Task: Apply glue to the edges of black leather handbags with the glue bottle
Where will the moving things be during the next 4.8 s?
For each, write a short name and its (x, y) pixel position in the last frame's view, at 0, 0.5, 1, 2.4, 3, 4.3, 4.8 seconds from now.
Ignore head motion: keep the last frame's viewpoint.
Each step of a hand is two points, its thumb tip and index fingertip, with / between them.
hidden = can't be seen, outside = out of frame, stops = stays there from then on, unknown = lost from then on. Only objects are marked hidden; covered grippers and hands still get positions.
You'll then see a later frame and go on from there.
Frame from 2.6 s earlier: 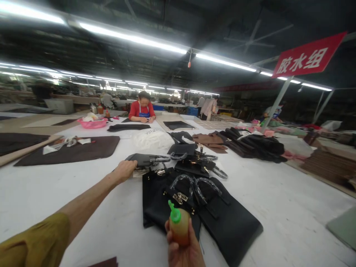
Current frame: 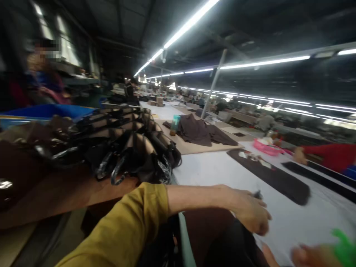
black leather handbag with gold clasp: (239, 243) (240, 243) (240, 242) outside (279, 266) (291, 263) (282, 258)

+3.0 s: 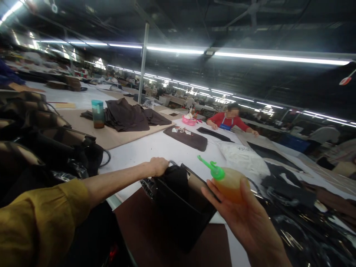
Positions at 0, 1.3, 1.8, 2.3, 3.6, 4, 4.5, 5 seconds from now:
glue bottle with green nozzle: (230, 185) (234, 190) (241, 194) (247, 198) (242, 228) (234, 220) (230, 230) (228, 228)
black leather handbag with gold clasp: (181, 205) (184, 201) (186, 201) (192, 206) (142, 241) stops
left hand: (163, 173)/(165, 172) (191, 186)/(188, 173) (193, 184)/(191, 180) (191, 169)/(193, 170) (173, 199)/(173, 200) stops

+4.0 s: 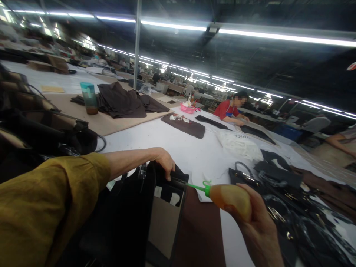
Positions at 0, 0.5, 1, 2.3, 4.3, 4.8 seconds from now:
glue bottle with green nozzle: (229, 200) (224, 208) (222, 206) (229, 200) (221, 218) (211, 207)
black leather handbag with gold clasp: (139, 219) (140, 221) (141, 220) (149, 201) (166, 169) (157, 180)
left hand: (168, 183)/(169, 184) (168, 183)/(168, 184) (168, 183)/(170, 185) (174, 170)/(176, 171) (176, 160)/(182, 157) (172, 174)/(175, 172)
right hand: (229, 201)/(237, 187) (223, 212)/(232, 194) (222, 209)/(231, 193) (229, 203)/(238, 188) (224, 217)/(224, 205) (212, 207)/(216, 198)

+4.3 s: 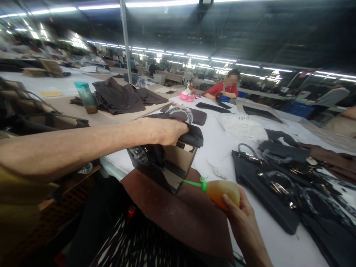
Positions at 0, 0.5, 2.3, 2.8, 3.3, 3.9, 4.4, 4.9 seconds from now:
glue bottle with green nozzle: (222, 194) (212, 185) (207, 186) (206, 193) (204, 193) (207, 196) (207, 204) (207, 218)
black leather handbag with gold clasp: (164, 154) (158, 165) (147, 192) (145, 196) (144, 196) (144, 199) stops
left hand: (173, 145)/(179, 141) (171, 159)/(175, 156) (157, 176)/(169, 174) (154, 182)/(167, 179) (155, 181)/(169, 177) (154, 185)/(167, 178) (156, 185)/(166, 183) (157, 184)/(166, 183)
right hand: (224, 191)/(225, 182) (213, 185)/(217, 177) (208, 184)/(209, 179) (207, 189)/(207, 185) (205, 191)/(208, 186) (206, 193)/(208, 189) (207, 202)/(207, 194) (208, 215)/(207, 204)

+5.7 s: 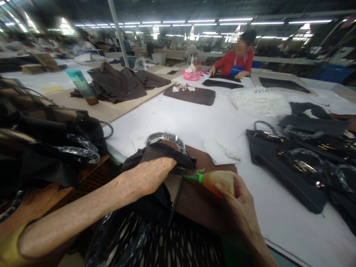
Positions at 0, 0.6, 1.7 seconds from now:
glue bottle with green nozzle: (218, 182) (222, 200) (224, 222)
right hand: (217, 182)/(222, 174) (222, 198)/(222, 188) (225, 215)/(218, 211)

